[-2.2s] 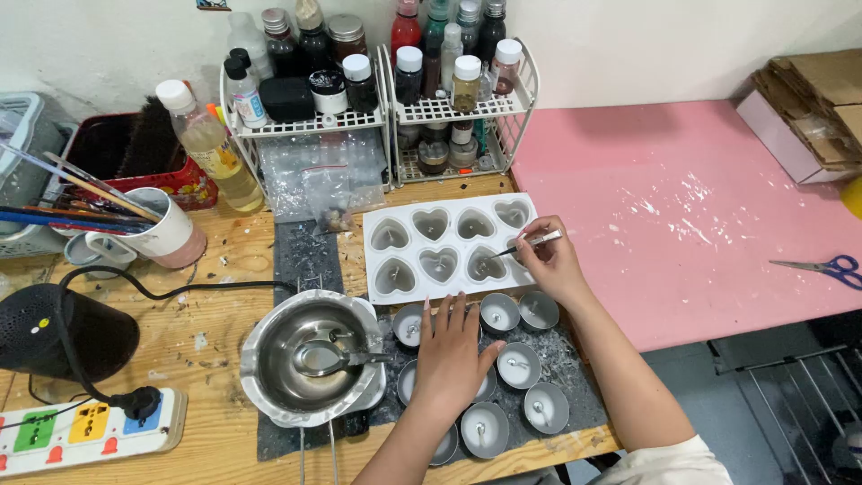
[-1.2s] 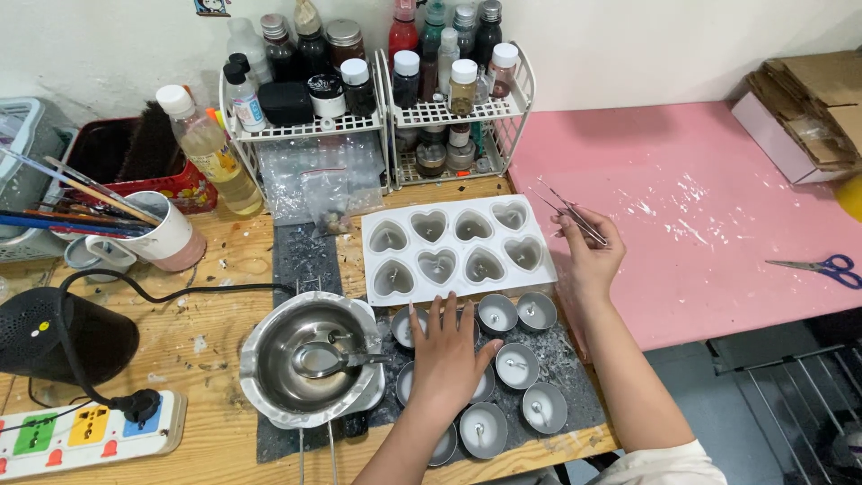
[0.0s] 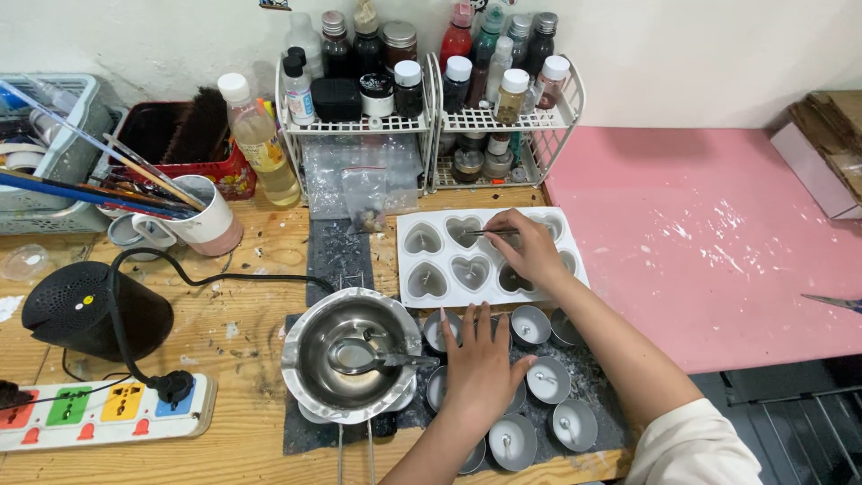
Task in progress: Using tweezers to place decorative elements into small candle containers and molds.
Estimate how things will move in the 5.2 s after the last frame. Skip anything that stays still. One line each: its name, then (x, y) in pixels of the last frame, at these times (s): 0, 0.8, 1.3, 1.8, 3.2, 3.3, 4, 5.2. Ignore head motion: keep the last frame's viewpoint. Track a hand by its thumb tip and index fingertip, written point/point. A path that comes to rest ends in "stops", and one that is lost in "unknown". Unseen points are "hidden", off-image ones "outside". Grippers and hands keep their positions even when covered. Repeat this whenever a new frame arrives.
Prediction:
metal tweezers: (493, 232) (498, 221) (651, 274) (614, 328) hidden hidden (626, 339) (626, 339)
small clear zip bag: (366, 201) (366, 201) (366, 201) (366, 201) (491, 228) (518, 265) (626, 393) (669, 416)
clump of dark dried flower bits: (369, 220) (369, 220) (369, 220) (369, 220) (470, 243) (500, 283) hidden (665, 417)
left hand: (533, 360)/(500, 317) (532, 359)/(498, 317) (533, 361)/(500, 316) (536, 364)/(504, 317) (549, 338)/(525, 289) (550, 342)/(517, 296) (644, 423)/(622, 337) (653, 414)/(644, 403)
right hand: (488, 237)/(493, 226) (497, 224)/(507, 210) (643, 279)/(646, 268) (611, 330)/(617, 311) (529, 221)/(530, 198) (555, 256)/(563, 234) (646, 411)/(666, 394) (676, 409)/(713, 393)

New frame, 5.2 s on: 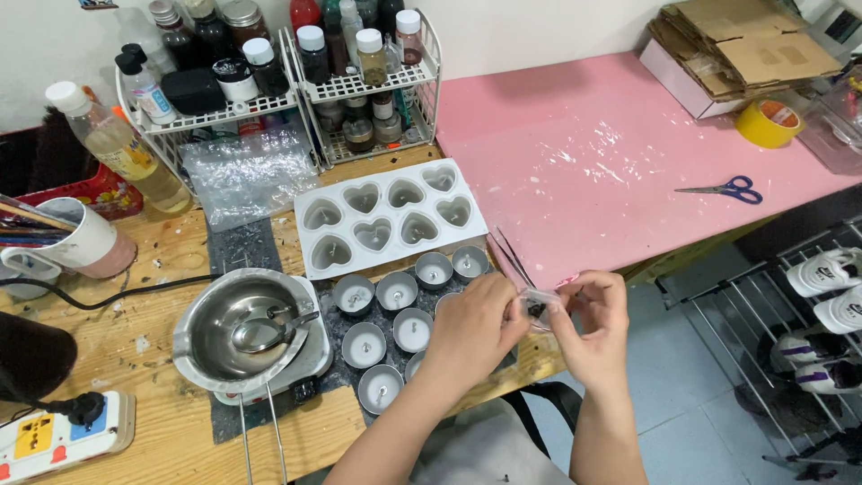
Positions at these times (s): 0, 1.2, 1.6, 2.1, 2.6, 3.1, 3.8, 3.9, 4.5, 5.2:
small clear zip bag: (537, 309) (575, 319) (534, 314) (534, 312) (531, 312) (526, 310) (525, 303) (525, 301) (510, 283) (479, 283)
clump of dark dried flower bits: (536, 311) hidden (547, 317) (545, 308) (537, 316) (528, 340) (522, 333) (520, 332) stops
left hand: (520, 309)/(510, 302) (563, 397)/(530, 345) (561, 400)/(536, 357) (534, 346)/(502, 290) (541, 334)/(516, 281) (523, 321)/(514, 300) (504, 318)/(509, 292) (505, 317)/(511, 286) (498, 302)/(493, 273) (487, 289)/(467, 268)
right hand: (551, 304)/(576, 280) (601, 326)/(585, 307) (530, 321)/(541, 282) (529, 312)/(535, 284) (558, 314)/(545, 295) (512, 354)/(531, 315) (511, 344)/(531, 318) (511, 345)/(532, 313) (506, 342)/(525, 307) (521, 340)/(547, 305)

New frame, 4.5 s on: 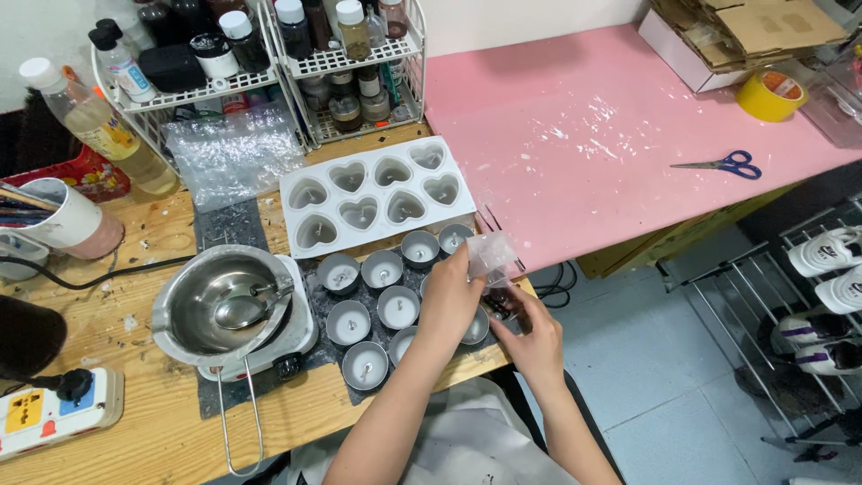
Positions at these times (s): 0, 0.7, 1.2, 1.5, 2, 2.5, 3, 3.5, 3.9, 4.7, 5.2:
small clear zip bag: (492, 259) (459, 258) (456, 262) (455, 259) (478, 250) (472, 247) (471, 277) (471, 298) (528, 249) (428, 138) (394, 128)
left hand: (480, 278)/(475, 249) (468, 264)/(450, 244) (451, 261)/(459, 251) (456, 262)/(455, 247) (487, 261)/(466, 244) (478, 257)/(451, 236) (465, 279)/(454, 257) (436, 274)/(448, 270) (415, 256)/(418, 243) (404, 275)/(388, 249) (406, 281)/(404, 264)
right hand: (492, 320)/(510, 284) (503, 316)/(528, 280) (486, 315)/(519, 271) (477, 311)/(512, 280) (497, 292)/(509, 277) (498, 300)/(514, 273) (512, 285)/(503, 282) (525, 288)/(522, 284) (591, 244)/(584, 242) (476, 132)/(477, 128) (434, 112)/(435, 100)

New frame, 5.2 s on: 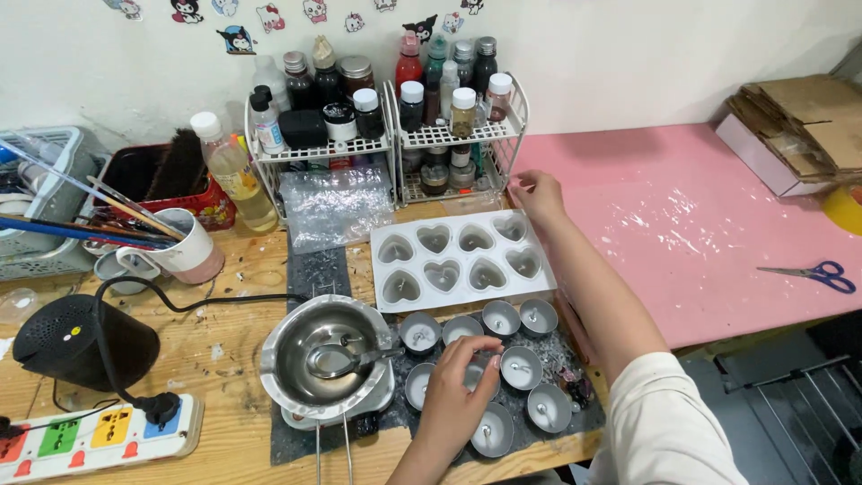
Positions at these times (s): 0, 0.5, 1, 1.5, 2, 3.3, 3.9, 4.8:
metal tweezers: (582, 322) (573, 316) (631, 330) (654, 406) (607, 385) (544, 378) (611, 381) (641, 398)
left hand: (497, 362)/(496, 344) (498, 373)/(497, 356) (514, 383)/(510, 363) (541, 448)/(540, 376) (538, 437)/(547, 380) (511, 403)/(505, 372) (510, 408)/(503, 375) (514, 407)/(509, 366)
right hand: (514, 187)/(515, 175) (566, 331)/(578, 293) (623, 347)/(624, 330) (632, 408)/(638, 393) (592, 393)/(602, 376) (532, 388)/(537, 374) (598, 384)/(610, 371) (623, 396)/(642, 385)

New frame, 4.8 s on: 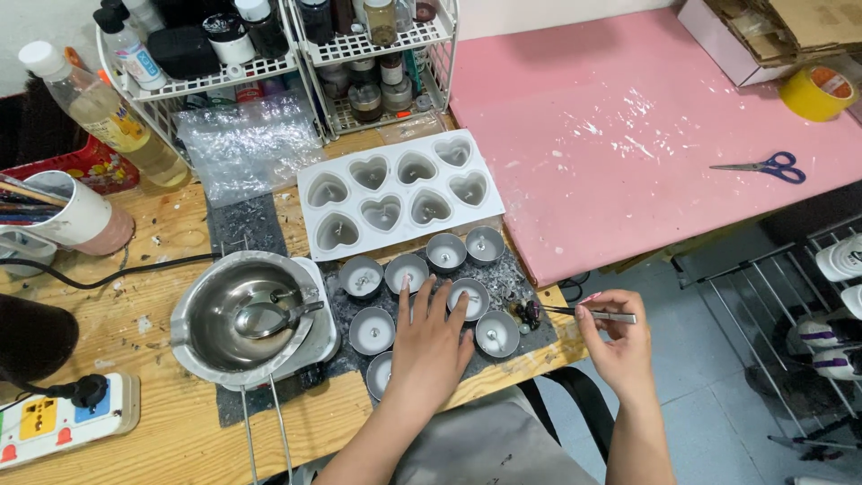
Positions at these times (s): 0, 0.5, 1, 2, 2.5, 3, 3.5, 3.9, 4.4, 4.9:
metal tweezers: (590, 314) (596, 317) (562, 339) (547, 328) (524, 319) (498, 323) (531, 319) (581, 344) (564, 347) (545, 345)
left hand: (469, 336)/(461, 296) (486, 329)/(473, 292) (472, 323)/(477, 309) (465, 324)/(474, 313) (448, 319)/(455, 300) (452, 332)/(469, 311) (448, 334)/(466, 316) (471, 335)/(478, 309) (497, 371)/(501, 316) (499, 369)/(499, 318)
right hand: (579, 312)/(598, 299) (587, 310)/(611, 302) (548, 331)/(577, 324) (543, 325)/(572, 313) (526, 323)/(542, 312) (494, 331)/(500, 315) (520, 326)/(534, 305) (573, 349)/(592, 331) (554, 354)/(570, 336) (540, 348)/(555, 335)

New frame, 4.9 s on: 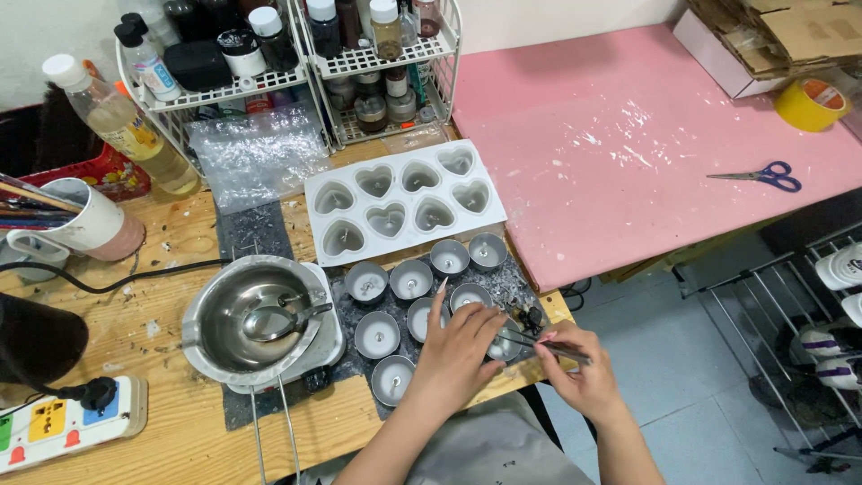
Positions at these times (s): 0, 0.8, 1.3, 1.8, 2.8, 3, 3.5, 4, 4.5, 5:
metal tweezers: (545, 346) (543, 344) (595, 348) (567, 351) (564, 349) (565, 348) (570, 348) (570, 350) (583, 355) (532, 346)
left hand: (500, 370)/(500, 319) (495, 365)/(484, 326) (493, 360)/(482, 323) (501, 367)/(486, 327) (475, 358)/(476, 336) (484, 361)/(484, 334) (475, 358)/(481, 331) stops
right hand: (540, 350)/(555, 336) (538, 348)/(556, 333) (583, 348)/(610, 337) (553, 351)/(575, 338) (551, 348)/(573, 338) (553, 348)/(575, 337) (560, 346)/(583, 336) (559, 345)/(583, 336) (570, 357)/(587, 344) (530, 351)/(541, 343)

